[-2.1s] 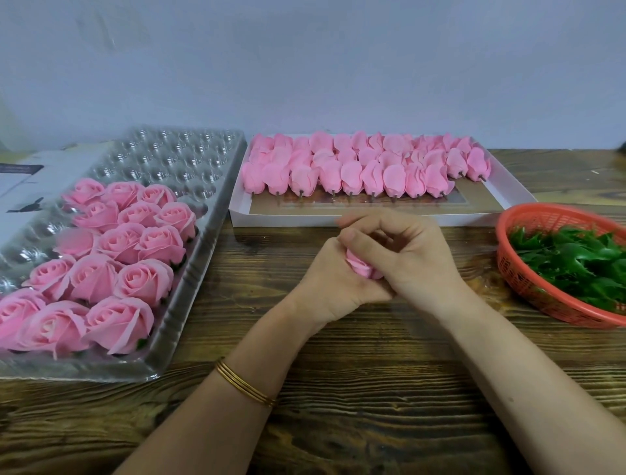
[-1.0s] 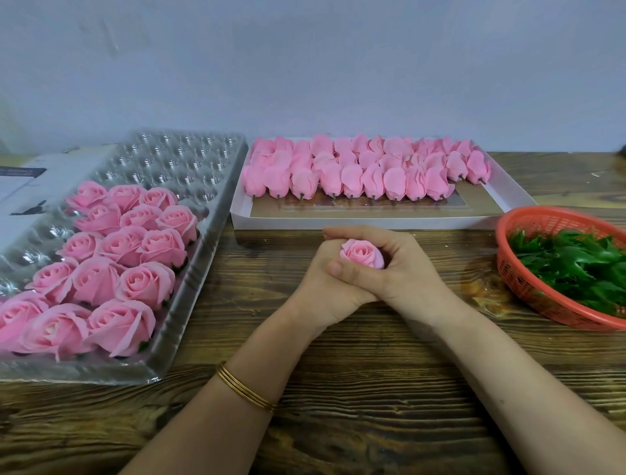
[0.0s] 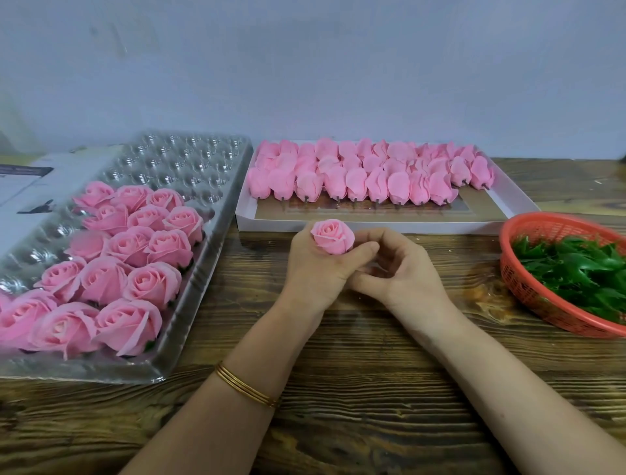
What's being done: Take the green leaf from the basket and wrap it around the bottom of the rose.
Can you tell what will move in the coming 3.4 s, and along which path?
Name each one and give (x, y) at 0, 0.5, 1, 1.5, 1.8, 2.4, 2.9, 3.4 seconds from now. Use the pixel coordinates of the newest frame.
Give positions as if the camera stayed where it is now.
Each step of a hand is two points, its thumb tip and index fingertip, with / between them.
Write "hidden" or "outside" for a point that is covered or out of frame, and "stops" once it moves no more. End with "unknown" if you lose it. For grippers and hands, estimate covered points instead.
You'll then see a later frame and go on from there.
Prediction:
open pink rose: (333, 236) (336, 236) (341, 236) (341, 239) (342, 238) (340, 239) (341, 239) (347, 239)
left hand: (372, 251)/(351, 241) (367, 248)/(353, 242) (385, 254)/(378, 249) (380, 259)/(377, 250) (385, 263)/(367, 238) (386, 233)/(350, 225) (362, 253)/(355, 243) (359, 246)/(365, 237)
right hand: (339, 279)/(347, 242) (337, 279)/(342, 261) (337, 278)/(340, 246) (337, 278)/(334, 243) (339, 278)/(335, 247) (333, 275)/(339, 257) (337, 277)/(342, 246) (336, 278)/(356, 244)

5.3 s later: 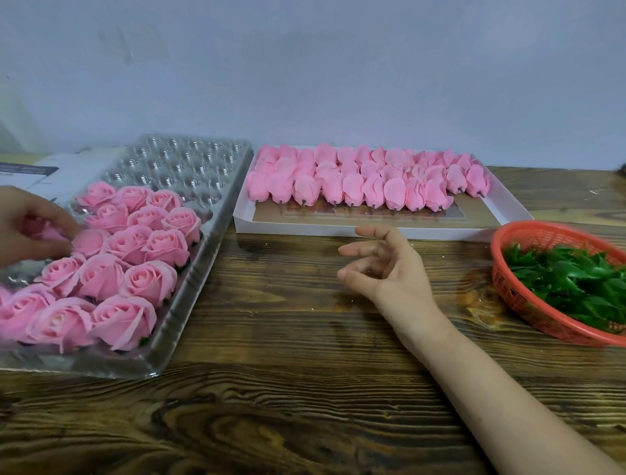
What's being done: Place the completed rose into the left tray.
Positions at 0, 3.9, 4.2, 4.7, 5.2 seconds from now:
right hand: (337, 275)/(354, 233) (350, 272)/(350, 247) (351, 273)/(352, 248) stops

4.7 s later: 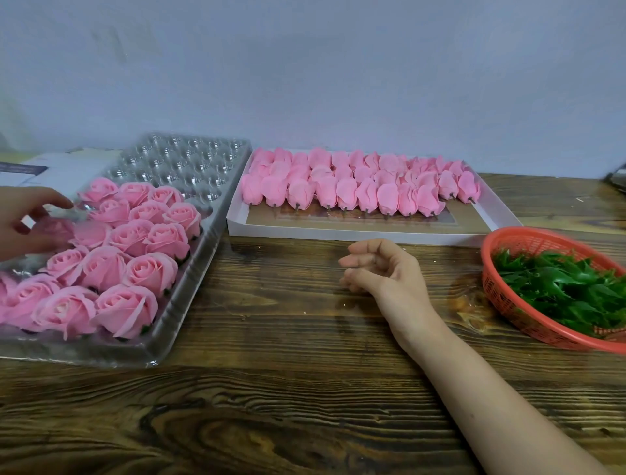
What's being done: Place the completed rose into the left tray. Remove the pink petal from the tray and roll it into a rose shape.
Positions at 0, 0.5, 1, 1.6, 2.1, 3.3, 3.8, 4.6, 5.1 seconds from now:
pink rosebud: (428, 200) (428, 200) (428, 200) (428, 200) (428, 200) (426, 198) (438, 195) (381, 192) (338, 236)
right hand: (347, 277)/(347, 252) (346, 275)/(349, 250) (354, 269)/(354, 247) (376, 248)/(385, 236) (431, 186)/(433, 181) (422, 206)/(439, 203) (432, 201)/(449, 189) (377, 202)/(383, 205) (343, 248)/(336, 242)

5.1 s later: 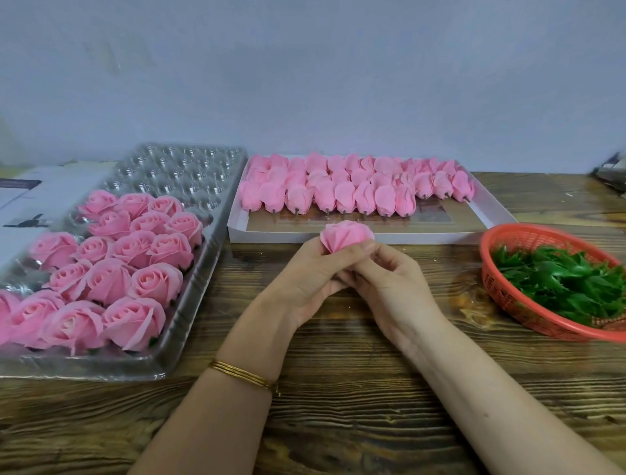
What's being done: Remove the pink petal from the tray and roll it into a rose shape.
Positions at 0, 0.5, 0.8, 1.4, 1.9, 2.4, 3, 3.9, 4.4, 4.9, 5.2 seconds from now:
pink rosebud: (345, 240) (341, 249) (340, 250) (337, 254) (330, 249) (336, 248) (331, 250) (334, 247) (347, 251) (351, 261) (351, 263)
left hand: (372, 248)/(375, 245) (373, 255)/(375, 255) (377, 260)/(368, 262) (362, 226)/(374, 256) (358, 227)/(360, 249) (370, 238)/(369, 248) (384, 250)/(377, 254) (370, 251)/(375, 258) (377, 254)/(368, 260) (379, 268)/(373, 273) (376, 266)/(376, 274)
right hand: (347, 251)/(339, 246) (347, 257)/(332, 253) (349, 255)/(332, 256) (345, 257)/(328, 251) (325, 285)/(336, 267) (331, 272)/(335, 263) (328, 272)/(325, 275) (334, 270)/(333, 275) (365, 241)/(367, 243) (353, 252)/(355, 251) (351, 256)/(353, 253)

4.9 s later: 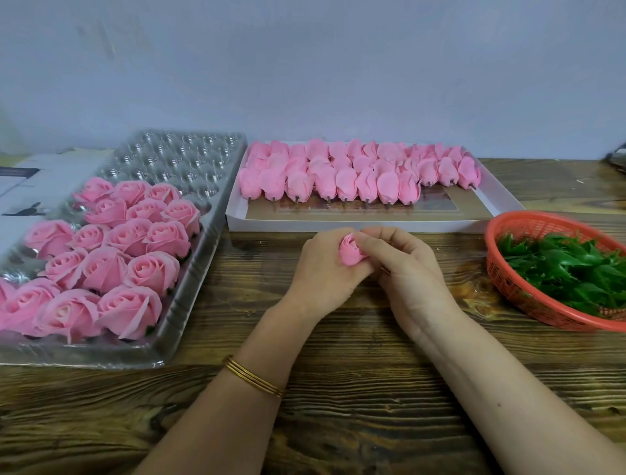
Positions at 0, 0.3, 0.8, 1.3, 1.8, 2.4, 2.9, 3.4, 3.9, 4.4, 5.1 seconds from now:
pink rosebud: (351, 250) (351, 251) (335, 231) (337, 232) (338, 233) (334, 230) (334, 229) (348, 243) (347, 244) (327, 228) (330, 230)
left hand: (380, 257)/(373, 262) (377, 254)/(377, 262) (370, 224)/(358, 241) (378, 235)/(373, 240) (379, 238)/(374, 242) (373, 228)/(365, 248) (371, 233)/(368, 247) (378, 250)/(384, 248) (383, 248)/(383, 248) (367, 227)/(358, 242) (371, 236)/(362, 244)
right hand: (353, 241)/(356, 239) (351, 244)/(354, 241) (331, 277)/(340, 256) (327, 272)/(330, 252) (333, 273)/(333, 269) (336, 260)/(330, 250) (354, 258)/(334, 245) (346, 240)/(358, 232) (348, 240)/(352, 238) (335, 274)/(342, 250) (328, 266)/(327, 240)

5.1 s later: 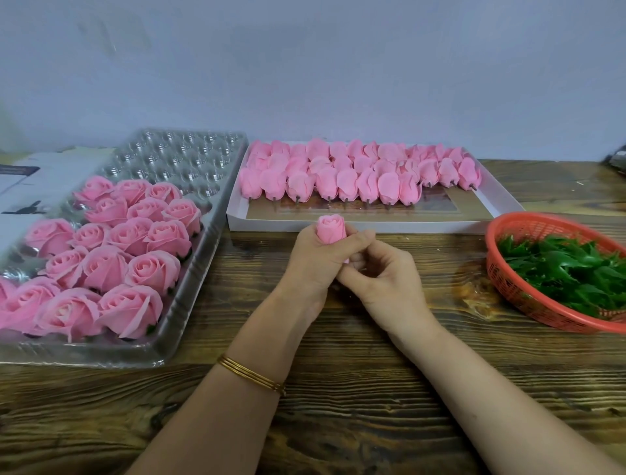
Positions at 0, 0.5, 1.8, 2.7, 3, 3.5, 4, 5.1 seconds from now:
pink rosebud: (331, 230) (327, 229) (330, 229) (334, 229) (338, 230) (333, 232) (347, 243) (329, 230)
left hand: (372, 236)/(363, 244) (366, 224)/(361, 235) (373, 227)/(363, 234) (370, 235)/(365, 238) (363, 241)/(375, 245) (362, 235)/(368, 247) (369, 250)/(372, 249) (364, 230)/(364, 243)
right hand: (329, 266)/(328, 239) (326, 263)/(325, 251) (329, 267)/(333, 259) (332, 251)/(326, 257) (336, 249)/(322, 257) (348, 254)/(329, 246) (343, 244)/(345, 234) (364, 241)/(355, 224)

